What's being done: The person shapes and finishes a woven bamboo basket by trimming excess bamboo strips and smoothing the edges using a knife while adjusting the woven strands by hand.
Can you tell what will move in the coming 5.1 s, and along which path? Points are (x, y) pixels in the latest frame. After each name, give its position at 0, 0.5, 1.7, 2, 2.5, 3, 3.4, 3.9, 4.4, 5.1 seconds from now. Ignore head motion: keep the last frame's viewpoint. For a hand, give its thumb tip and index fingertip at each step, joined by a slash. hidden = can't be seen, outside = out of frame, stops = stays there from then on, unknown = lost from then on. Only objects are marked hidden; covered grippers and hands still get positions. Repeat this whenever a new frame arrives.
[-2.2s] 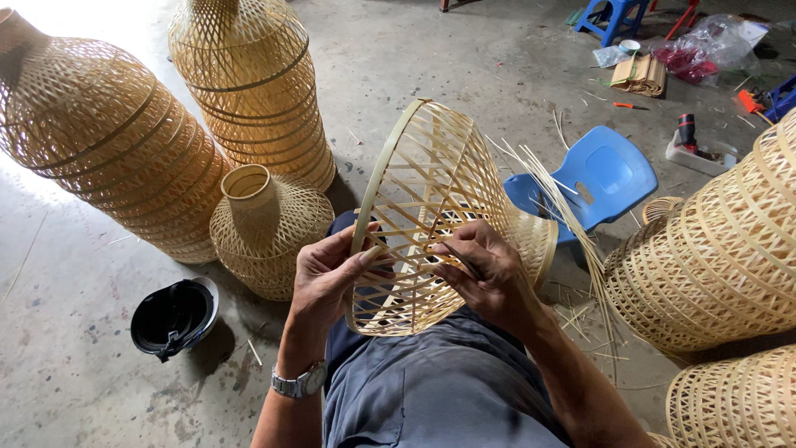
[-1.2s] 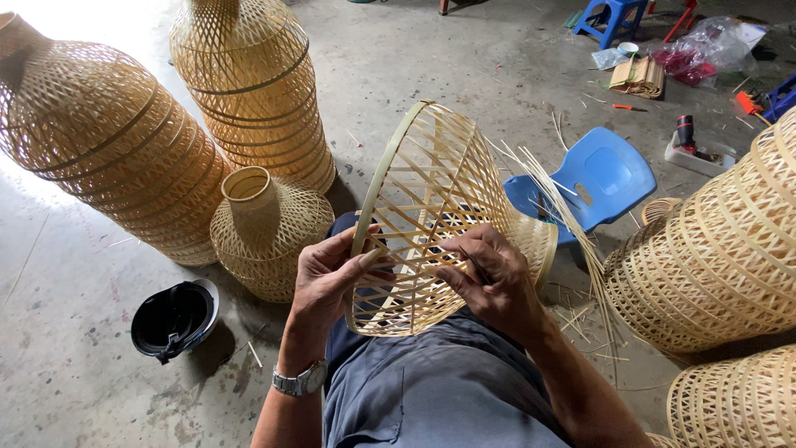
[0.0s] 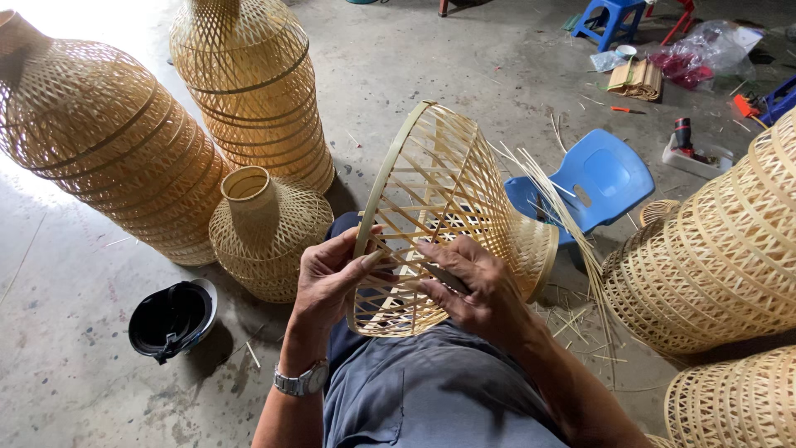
funnel-shaped open-weave bamboo basket: (442, 214) (442, 215) (435, 206) (431, 215) (431, 214) (442, 226) (447, 228) stops
dark-bladed knife with wooden handle: (451, 281) (454, 284) (453, 238) (496, 220) (470, 245) (572, 238) (567, 246) stops
left hand: (371, 257)/(379, 227) (371, 257)/(379, 228) (367, 257)/(375, 229) (364, 252)/(372, 221) (357, 250)/(376, 227) (368, 270)/(372, 231) (368, 280)/(370, 252) (362, 281)/(348, 262) (344, 277)/(358, 267) (337, 272)/(330, 247)
right hand: (422, 289)/(423, 245) (425, 289)/(426, 247) (430, 249)/(432, 207) (461, 222)/(456, 191) (434, 254)/(429, 241) (533, 236)/(556, 237) (532, 248)/(556, 229) (533, 255)/(548, 232) stops

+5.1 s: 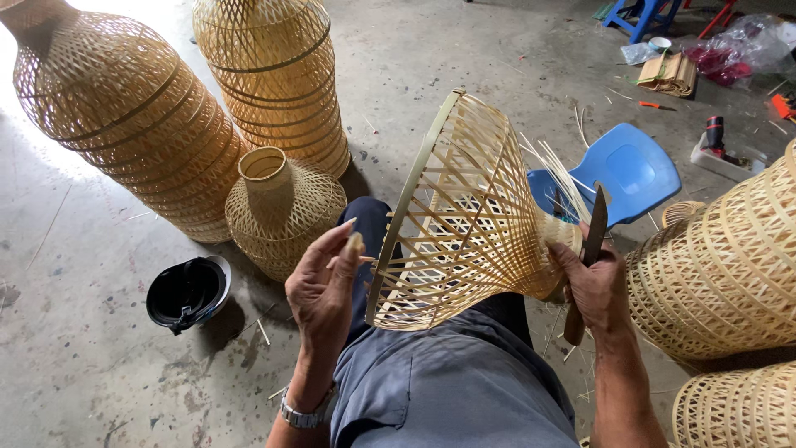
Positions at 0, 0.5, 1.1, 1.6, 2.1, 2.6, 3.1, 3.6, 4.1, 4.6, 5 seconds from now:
left hand: (354, 252)/(348, 226) (363, 256)/(348, 227) (373, 260)/(358, 224) (371, 249)/(345, 225) (374, 244)/(352, 225) (394, 267)/(390, 236) (390, 263)/(381, 244) (378, 256)/(382, 237) (337, 234)/(326, 210) (345, 220)/(363, 202) (368, 228)/(378, 212)
right hand: (555, 248)/(575, 225) (555, 248)/(574, 228) (557, 245)/(560, 233) (556, 246)/(576, 224) (557, 246)/(570, 225) (556, 245)/(579, 223) (558, 245)/(580, 224) (558, 242)/(581, 222) (550, 244)/(582, 210) (560, 237)/(587, 204) (549, 236)/(579, 199)

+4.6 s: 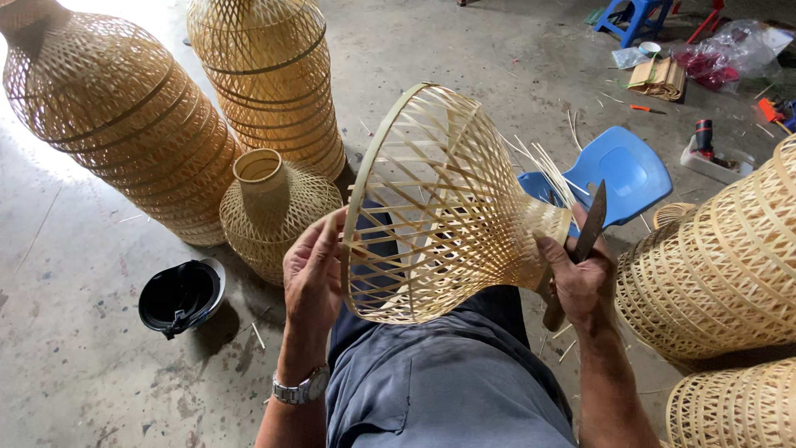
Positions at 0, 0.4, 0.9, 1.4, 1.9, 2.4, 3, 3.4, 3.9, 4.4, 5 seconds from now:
dark-bladed knife with wooden handle: (586, 238) (565, 256) (448, 251) (445, 264) (424, 283) (426, 281) (425, 279) (423, 291) (434, 293) (497, 248) (448, 233)
left hand: (327, 231)/(345, 213) (351, 238)/(361, 222) (359, 254)/(360, 229) (368, 261)/(358, 227) (363, 260)/(361, 226) (377, 259)/(399, 243) (379, 262)/(402, 228) (372, 257)/(398, 220) (366, 271)/(392, 223) (372, 256)/(388, 239) (378, 261)/(384, 242)
right hand: (540, 239)/(566, 204) (531, 238)/(556, 201) (426, 269)/(427, 236) (424, 272)/(426, 244) (422, 285)/(418, 240) (431, 284)/(433, 236) (426, 287)/(430, 234) (425, 293)/(424, 245) (426, 293)/(427, 243) (466, 250)/(463, 235) (427, 241)/(424, 225)

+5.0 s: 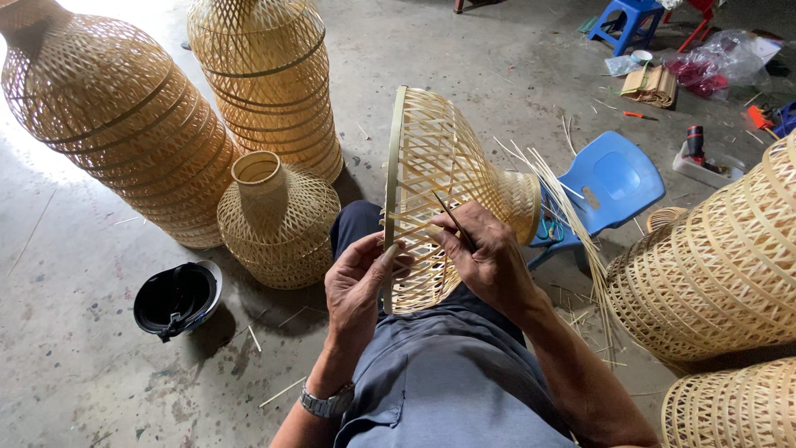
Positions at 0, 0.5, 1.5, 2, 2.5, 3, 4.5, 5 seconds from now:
funnel-shaped open-weave bamboo basket: (448, 193) (420, 196) (448, 193) (447, 193) (442, 204) (439, 204) (442, 190) (441, 194)
dark-bladed knife with wooden handle: (459, 229) (547, 208) (550, 197) (551, 195) (564, 214) (570, 226) (572, 262) (567, 263)
left hand: (388, 254)/(394, 236) (348, 231)/(350, 214) (351, 195)/(352, 185) (349, 199)/(353, 187) (361, 214)/(361, 204) (355, 226)/(361, 205) (345, 238)/(348, 213) (341, 242)/(352, 229)
right hand: (438, 236)/(435, 220) (522, 204)/(542, 192) (523, 201)/(533, 212) (522, 201)/(530, 217) (529, 213)/(533, 234) (534, 224)/(526, 224) (532, 255)/(535, 271) (529, 254)/(526, 265)

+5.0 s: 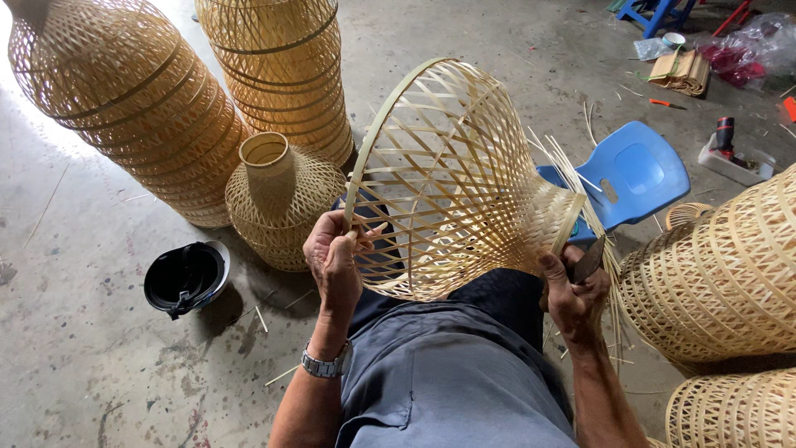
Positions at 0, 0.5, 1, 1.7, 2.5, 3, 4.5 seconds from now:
funnel-shaped open-weave bamboo basket: (454, 187) (460, 200) (459, 204) (482, 205) (483, 195) (481, 195) (468, 192)
dark-bladed knife with wooden handle: (586, 264) (594, 256) (597, 251) (494, 278) (455, 228) (457, 222) (459, 221)
left hand: (349, 234)/(360, 220) (360, 228)/(370, 204) (382, 230)/(378, 206) (409, 226)/(423, 210) (414, 227)/(431, 212) (415, 229)/(432, 213) (414, 247)/(430, 224)
right hand: (545, 253)/(541, 264) (556, 249)/(549, 257) (558, 247)/(550, 243) (466, 269)/(462, 262) (444, 245)/(454, 247) (447, 237)/(450, 225) (448, 235)/(453, 233)

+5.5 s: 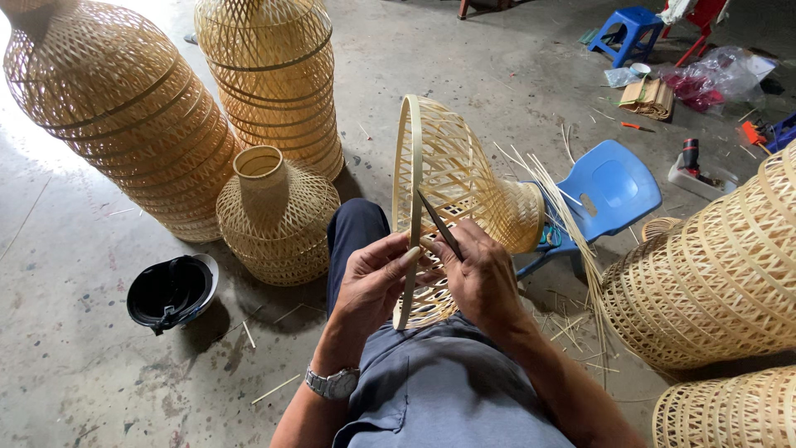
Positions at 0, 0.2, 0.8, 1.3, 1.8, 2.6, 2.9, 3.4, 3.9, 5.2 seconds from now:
funnel-shaped open-weave bamboo basket: (455, 199) (453, 199) (452, 199) (449, 201) (440, 205) (423, 207) (431, 200) (435, 199) (435, 197) (445, 183)
dark-bladed knife with wooden handle: (444, 230) (443, 238) (448, 238) (486, 255) (528, 213) (541, 193) (565, 208) (571, 219) (566, 221) (581, 221)
left hand: (406, 253)/(422, 235) (402, 253)/(415, 228) (402, 253)/(418, 233) (415, 244)/(414, 233) (394, 240)/(392, 226) (351, 236)/(344, 220) (368, 238)/(344, 222) (368, 235)/(334, 218) (411, 251)/(413, 227) (349, 240)/(316, 203)
right hand: (437, 243)/(441, 243) (435, 248)/(439, 247) (438, 248)/(442, 242) (462, 249)/(468, 235) (499, 228)/(502, 236) (508, 205)/(511, 206) (526, 212)/(522, 206) (527, 224)/(526, 220) (524, 226)/(524, 221) (537, 219)/(537, 217)

